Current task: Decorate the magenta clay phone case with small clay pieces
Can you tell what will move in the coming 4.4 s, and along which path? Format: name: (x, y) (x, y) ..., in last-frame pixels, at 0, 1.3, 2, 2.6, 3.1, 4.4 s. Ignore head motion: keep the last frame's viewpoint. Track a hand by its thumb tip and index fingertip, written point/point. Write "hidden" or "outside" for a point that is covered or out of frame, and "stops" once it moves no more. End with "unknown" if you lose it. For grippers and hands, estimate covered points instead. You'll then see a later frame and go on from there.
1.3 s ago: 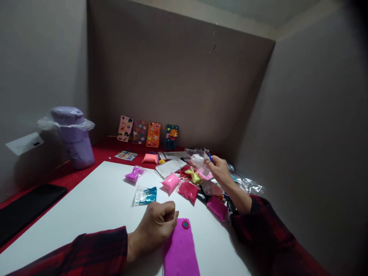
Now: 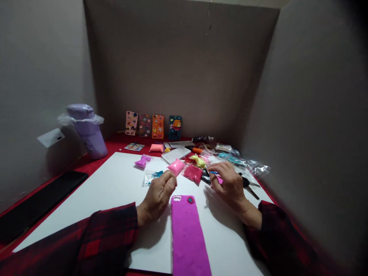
purple clay packet: (143, 162) (143, 162) (143, 162) (143, 162) (148, 156) (149, 152)
blue sculpting tool: (215, 173) (214, 175) (213, 175) (217, 174) (218, 174) (242, 169)
left hand: (174, 177)/(172, 190) (174, 179)/(170, 193) (153, 130)/(152, 129) (150, 159)/(143, 157) (150, 162)/(147, 160) (151, 144)/(150, 153)
right hand: (213, 174)/(208, 172) (213, 176)/(210, 177) (211, 175)/(208, 175) (215, 174)/(211, 173) (214, 173)/(211, 174) (232, 162)/(230, 162)

